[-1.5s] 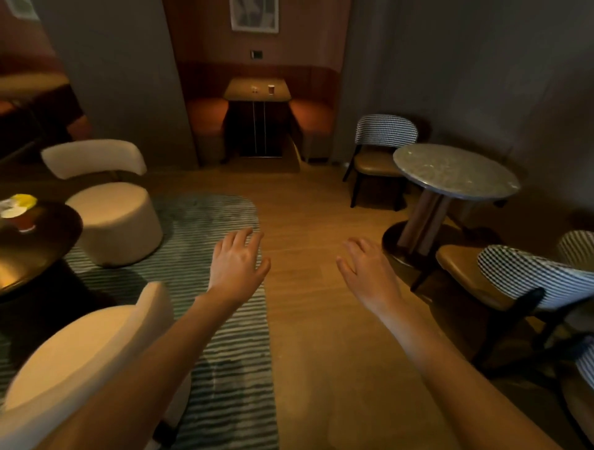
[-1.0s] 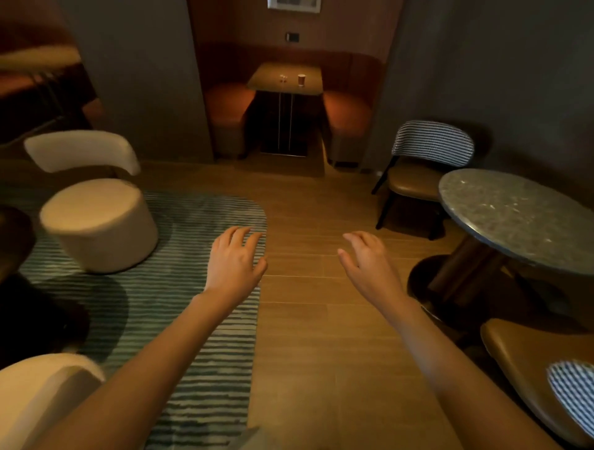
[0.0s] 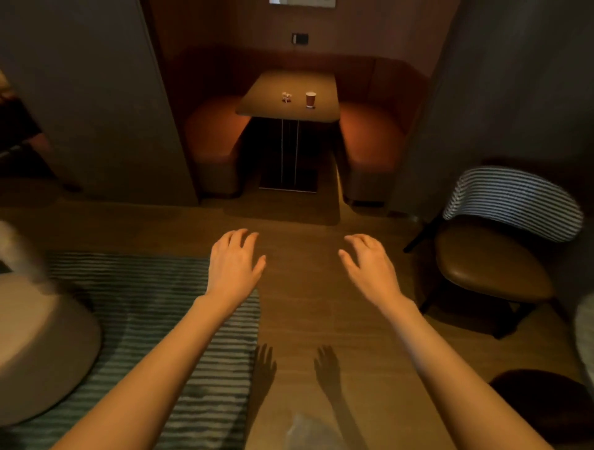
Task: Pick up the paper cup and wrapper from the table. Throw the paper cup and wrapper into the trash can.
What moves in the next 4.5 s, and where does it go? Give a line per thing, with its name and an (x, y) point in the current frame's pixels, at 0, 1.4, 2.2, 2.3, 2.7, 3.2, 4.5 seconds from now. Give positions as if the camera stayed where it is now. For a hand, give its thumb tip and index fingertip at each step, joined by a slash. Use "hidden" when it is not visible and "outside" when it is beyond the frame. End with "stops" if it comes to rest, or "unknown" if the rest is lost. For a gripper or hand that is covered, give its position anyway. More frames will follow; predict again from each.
red paper cup: (311, 99) (311, 99) (311, 99) (311, 99) (310, 99) (308, 95) (299, 91)
left hand: (264, 255)/(253, 231) (300, 106)/(296, 101) (293, 96)/(290, 93) (292, 97)/(288, 95) (288, 97)/(285, 96) (288, 97)/(286, 93) (283, 94)/(278, 91)
right hand: (341, 250)/(347, 234) (326, 103)/(326, 102) (313, 94)/(316, 89) (311, 95)/(317, 89) (307, 103)/(314, 100) (303, 97)/(312, 95) (298, 95)/(298, 91)

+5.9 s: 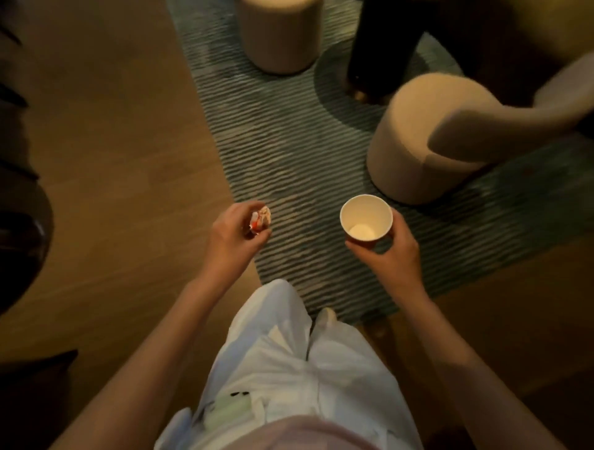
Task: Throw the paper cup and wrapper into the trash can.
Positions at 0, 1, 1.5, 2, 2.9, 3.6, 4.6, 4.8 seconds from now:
red paper cup: (366, 221) outside outside outside outside outside outside outside
crumpled red and white wrapper: (259, 221) outside outside outside outside outside outside outside
left hand: (269, 233)/(264, 206) outside outside outside outside outside outside outside
right hand: (347, 248)/(373, 211) outside outside outside outside outside outside outside

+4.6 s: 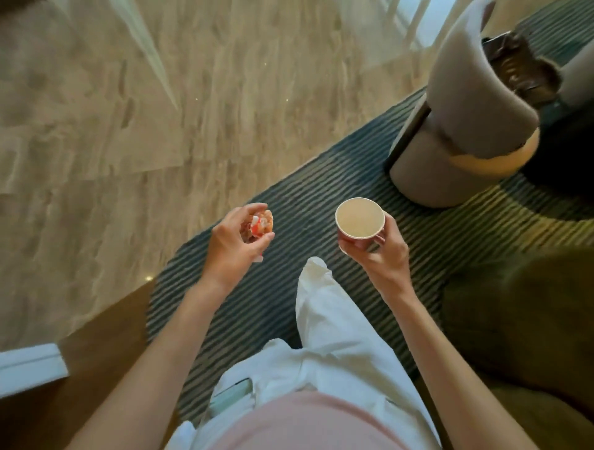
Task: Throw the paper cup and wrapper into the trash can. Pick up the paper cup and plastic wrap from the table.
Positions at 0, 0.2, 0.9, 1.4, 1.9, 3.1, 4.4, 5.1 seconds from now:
red paper cup: (359, 222) (386, 144) outside outside outside outside outside hidden
crumpled red and white wrapper: (260, 225) (303, 130) outside outside outside (589, 20) hidden hidden
left hand: (274, 235)/(267, 206) (314, 143)/(309, 115) outside outside outside (586, 17)/(593, 27) outside outside
right hand: (339, 241)/(367, 209) (371, 150)/(397, 126) outside outside outside outside/(582, 15) outside outside

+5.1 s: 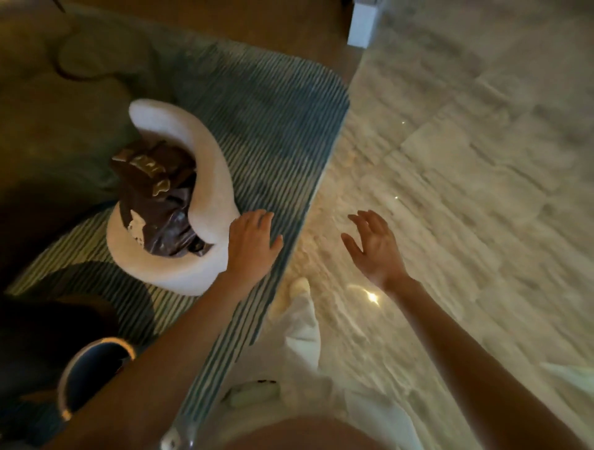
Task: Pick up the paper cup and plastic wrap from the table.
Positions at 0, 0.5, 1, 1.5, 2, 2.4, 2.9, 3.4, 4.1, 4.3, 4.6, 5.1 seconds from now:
left hand: (279, 234)/(268, 213) (292, 83)/(282, 70) outside outside outside outside outside outside outside outside outside outside
right hand: (345, 235)/(352, 217) (347, 72)/(352, 65) outside outside outside outside outside outside outside outside outside outside

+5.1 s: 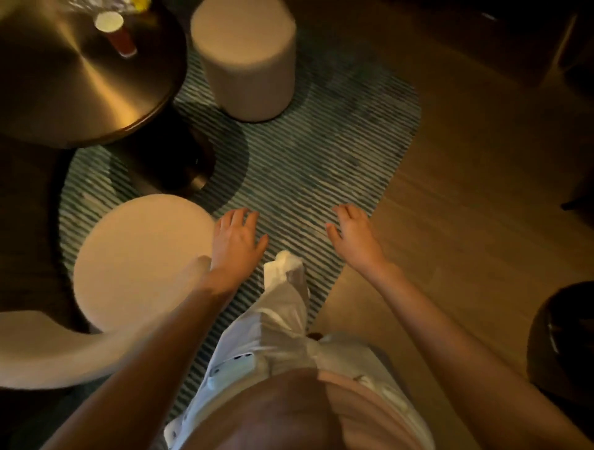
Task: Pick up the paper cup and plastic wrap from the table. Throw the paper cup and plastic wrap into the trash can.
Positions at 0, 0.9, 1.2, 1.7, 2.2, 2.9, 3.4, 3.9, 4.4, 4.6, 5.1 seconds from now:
red paper cup: (116, 33) (116, 33) (116, 33) (116, 33) (102, 23) outside outside outside outside outside (177, 120)
clear and yellow plastic wrap: (111, 5) (111, 5) (111, 5) (111, 5) (111, 5) outside (88, 19) (89, 21) outside (90, 28) (259, 158)
left hand: (264, 237)/(253, 214) (174, 58)/(156, 57) (137, 43)/(120, 45) (95, 42)/(80, 45) (92, 43)/(73, 45) outside (146, 8)/outside outside outside outside (270, 126)/(264, 126)
right hand: (329, 224)/(335, 207) (216, 32)/(214, 27) (170, 16)/(165, 12) (133, 36)/(122, 14) (110, 39)/(103, 26) outside outside outside outside outside (211, 129)/(163, 129)

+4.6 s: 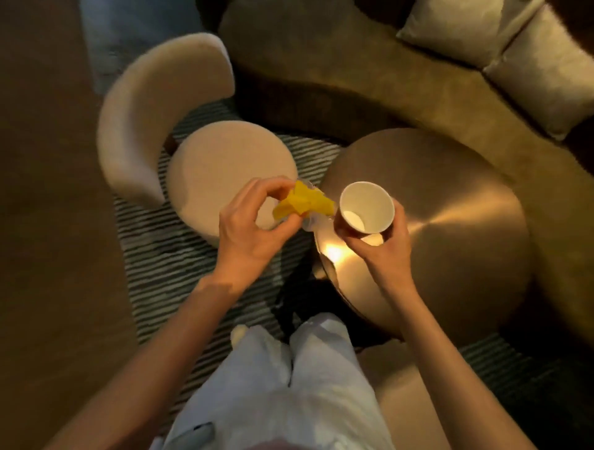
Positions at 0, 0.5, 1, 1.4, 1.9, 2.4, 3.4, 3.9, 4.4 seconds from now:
red paper cup: (365, 211) (47, 189) outside outside outside outside outside outside outside
clear and yellow plastic wrap: (303, 205) (19, 253) outside outside outside outside outside outside outside
left hand: (295, 211)/(290, 184) outside outside outside outside outside outside outside outside
right hand: (338, 234)/(373, 197) (61, 226)/(55, 172) outside outside outside outside outside outside outside

